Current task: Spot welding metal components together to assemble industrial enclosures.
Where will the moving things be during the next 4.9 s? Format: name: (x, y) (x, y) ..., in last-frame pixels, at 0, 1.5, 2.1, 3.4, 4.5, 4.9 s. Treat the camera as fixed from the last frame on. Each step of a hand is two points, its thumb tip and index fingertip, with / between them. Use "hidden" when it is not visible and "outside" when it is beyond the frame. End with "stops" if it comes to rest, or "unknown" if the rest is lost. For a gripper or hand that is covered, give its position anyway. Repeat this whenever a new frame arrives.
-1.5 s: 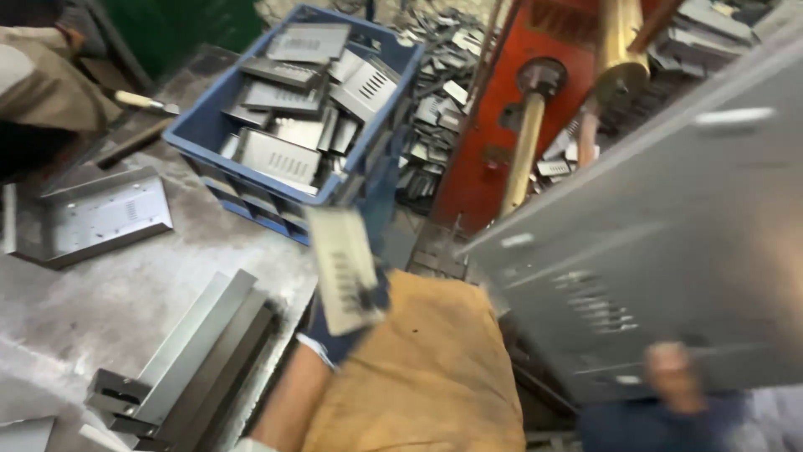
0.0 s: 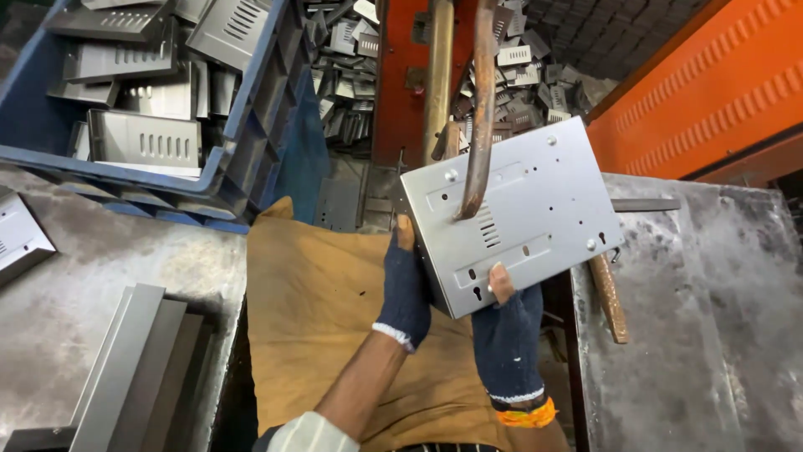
large gray perforated metal chassis: (508, 213) (525, 130) (489, 145) (467, 140) (505, 142) (505, 138)
small vented metal end plate: (423, 257) (430, 166) (443, 229) (443, 237) (483, 235) (484, 231)
left hand: (398, 224)/(427, 216) (460, 234)/(412, 123) (390, 153)/(370, 116) (377, 207)/(383, 171) (435, 208)/(445, 189) (432, 206)/(443, 188)
right hand: (502, 271)/(509, 239) (503, 188)/(503, 174) (525, 183)/(518, 152) (512, 169)/(503, 149) (545, 160)/(526, 147) (545, 161)/(529, 151)

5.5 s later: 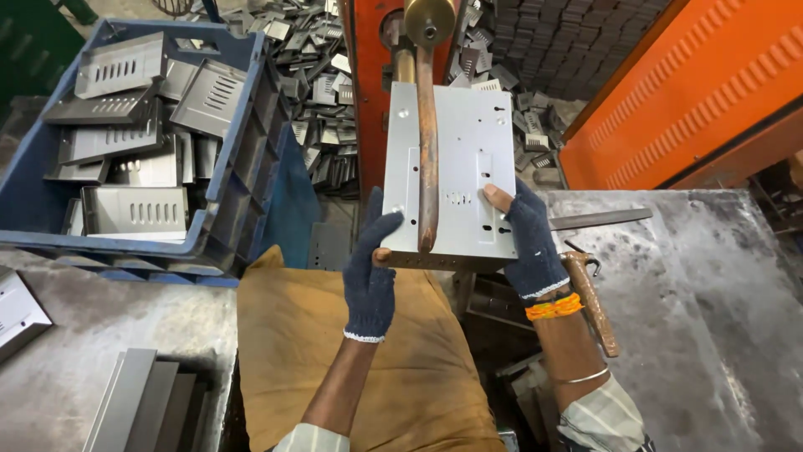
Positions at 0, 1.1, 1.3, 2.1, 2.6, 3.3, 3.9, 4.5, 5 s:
large gray perforated metal chassis: (449, 171) (470, 162) (461, 160) (431, 177) (410, 175) (447, 272) (479, 234) (499, 234) (502, 220)
small vented metal end plate: (442, 262) (479, 253) (472, 251) (433, 269) (398, 266) (411, 273) (403, 236) (406, 238) (409, 226)
left hand: (385, 247)/(396, 215) (437, 263)/(423, 215) (439, 256)/(415, 215) (381, 269)/(366, 225) (345, 265)/(341, 247) (384, 236)/(362, 223) (415, 248)/(401, 192) (421, 269)/(398, 190) (417, 254)/(404, 188)
right hand: (493, 188)/(482, 170) (513, 172)/(498, 157) (509, 172)/(497, 159) (475, 193)/(470, 172) (459, 200)/(447, 178) (479, 232)/(504, 205) (443, 210)/(459, 237) (444, 230)/(469, 247) (443, 222)/(467, 241)

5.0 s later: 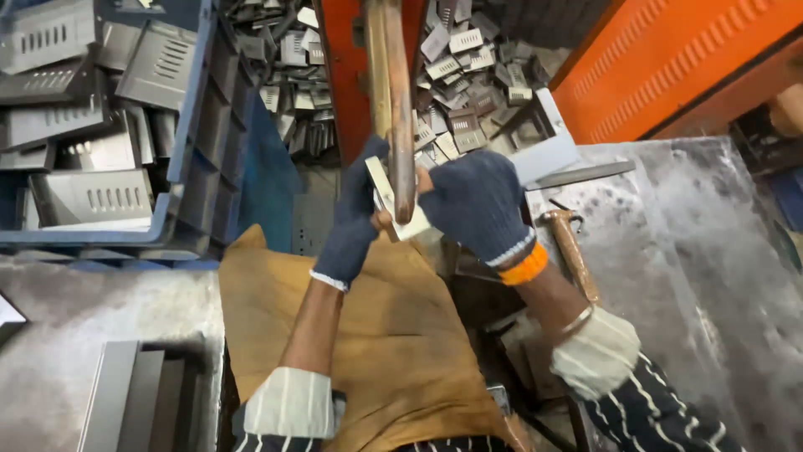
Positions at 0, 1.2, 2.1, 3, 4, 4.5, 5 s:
large gray perforated metal chassis: (479, 182) (313, 272) (290, 163) (310, 164) (675, 252) (645, 262) (645, 262)
small vented metal end plate: (383, 195) (239, 220) (240, 92) (255, 88) (606, 239) (595, 268) (595, 268)
large gray perforated metal chassis: (119, 397) (119, 397) (119, 397) (119, 397) (119, 397) (119, 397) outside
left hand: (394, 223)/(376, 155) (357, 234)/(343, 253) (360, 185)/(347, 183) (385, 178)/(360, 174) (556, 300)/(559, 289) (388, 264)/(391, 255) (118, 405)/(61, 406)
right hand: (417, 188)/(444, 206) (453, 247)/(461, 209) (392, 230)/(409, 159) (427, 193)/(426, 145) (612, 248)/(624, 231) (418, 260)/(412, 248) (239, 354)/(228, 349)

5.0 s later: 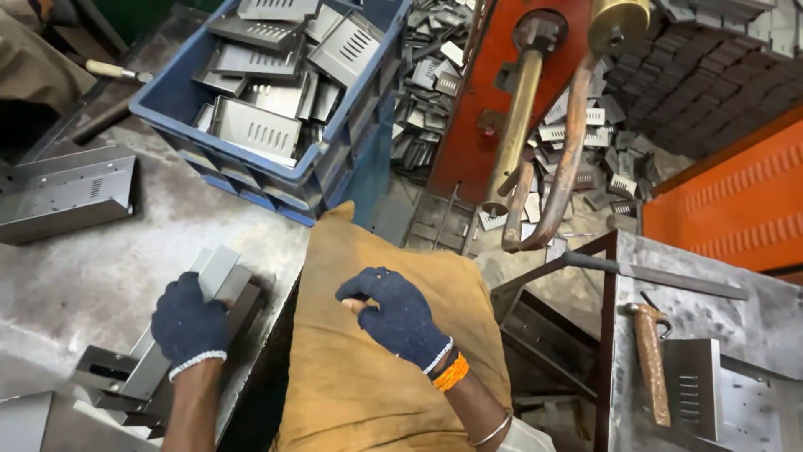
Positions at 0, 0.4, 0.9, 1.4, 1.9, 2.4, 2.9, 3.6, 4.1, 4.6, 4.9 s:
large gray perforated metal chassis: (182, 320) (238, 272) (377, 252) (439, 188) (768, 233) (564, 238) (564, 223) (584, 212) (594, 205) stops
small vented metal end plate: (255, 132) (255, 132) (255, 132) (255, 132) (255, 132) (255, 132) (275, 124) (380, 226) (446, 235) (469, 238) (476, 239)
left hand: (226, 302)/(190, 281) (321, 275)/(325, 272) (391, 260)/(399, 253) (349, 175)/(335, 149) (439, 216)/(437, 207) (351, 140)/(345, 131) (326, 127)/(314, 125) (356, 166)/(397, 167) (428, 216)/(467, 211) (448, 221)/(469, 257) (454, 219)/(479, 238)
right hand: (350, 306)/(344, 297) (319, 278)/(318, 220) (423, 292)/(427, 244) (441, 256)/(463, 243) (685, 266)/(683, 246) (561, 258)/(544, 251) (573, 262)/(555, 244) (573, 256)/(579, 238) (574, 253)/(576, 235) (561, 263)/(570, 242) (559, 265)/(568, 244)

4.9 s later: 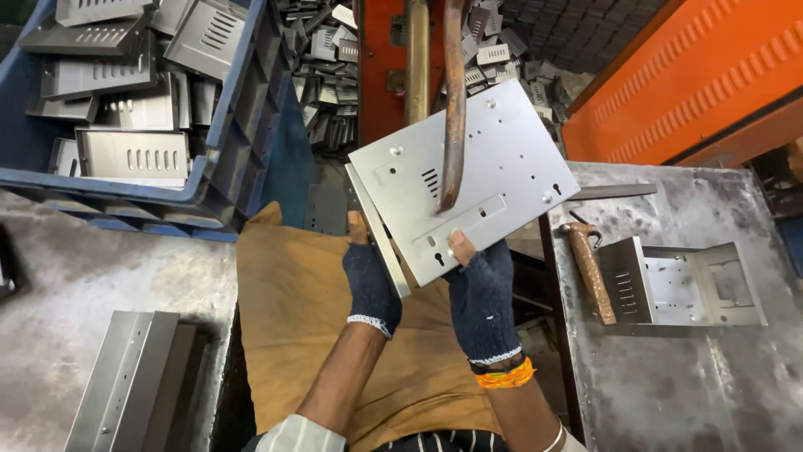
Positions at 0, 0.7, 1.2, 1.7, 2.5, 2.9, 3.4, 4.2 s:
large gray perforated metal chassis: (463, 180) (469, 177) (473, 132) (478, 134) (482, 125) (484, 131) (483, 172) (510, 145)
small vented metal end plate: (378, 230) (391, 221) (390, 170) (394, 167) (396, 162) (423, 203) (457, 254) (484, 240)
left hand: (351, 215)/(386, 225) (402, 237)/(375, 184) (418, 204)/(376, 145) (428, 205)/(381, 147) (428, 202)/(378, 144) (421, 214)/(376, 156) (390, 210)/(403, 176) (420, 208)/(433, 194)
right hand: (457, 238)/(464, 211) (475, 230)/(471, 205) (469, 186)/(467, 163) (479, 185)/(477, 161) (477, 183)/(484, 159) (479, 182)/(492, 155) (531, 207)/(511, 182) (541, 183)/(534, 153)

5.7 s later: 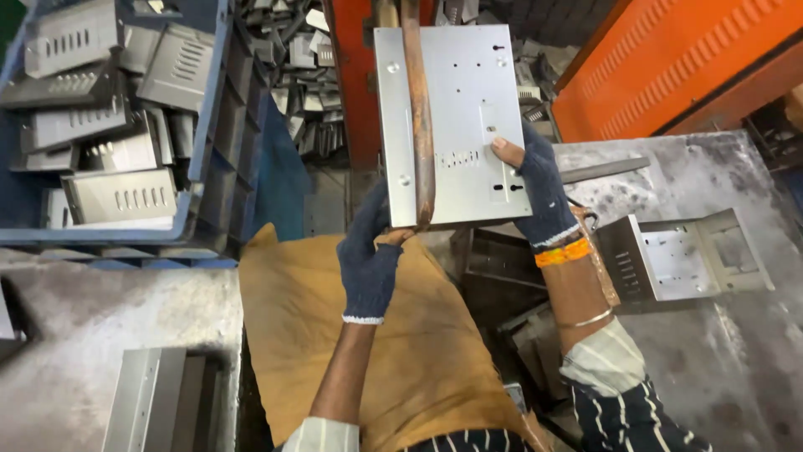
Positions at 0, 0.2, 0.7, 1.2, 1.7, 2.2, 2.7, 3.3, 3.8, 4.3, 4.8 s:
large gray perforated metal chassis: (452, 126) (436, 134) (399, 131) (451, 143) (465, 207) (492, 183) (501, 178) (467, 246) (333, 242) (325, 176) (325, 175)
small vented metal end plate: (462, 226) (444, 233) (402, 234) (436, 234) (396, 201) (397, 199) (402, 180) (373, 270) (272, 175) (266, 105) (273, 104)
left hand: (401, 237)/(382, 187) (378, 229)/(365, 191) (342, 241)/(328, 206) (396, 233)/(361, 190) (408, 203)/(383, 158) (411, 227)/(387, 148) (419, 212)/(396, 142) (289, 275)/(322, 233) (397, 223)/(379, 239) (397, 196)/(381, 191) (400, 195)/(383, 187)
right hand: (498, 143)/(483, 117) (485, 147)/(479, 116) (451, 155)/(439, 125) (500, 164)/(478, 158) (443, 172)/(445, 184) (440, 182)/(462, 200) (446, 181)/(471, 197) (436, 237)/(463, 262) (481, 224)/(480, 197) (418, 238)/(438, 159) (433, 240)/(440, 163)

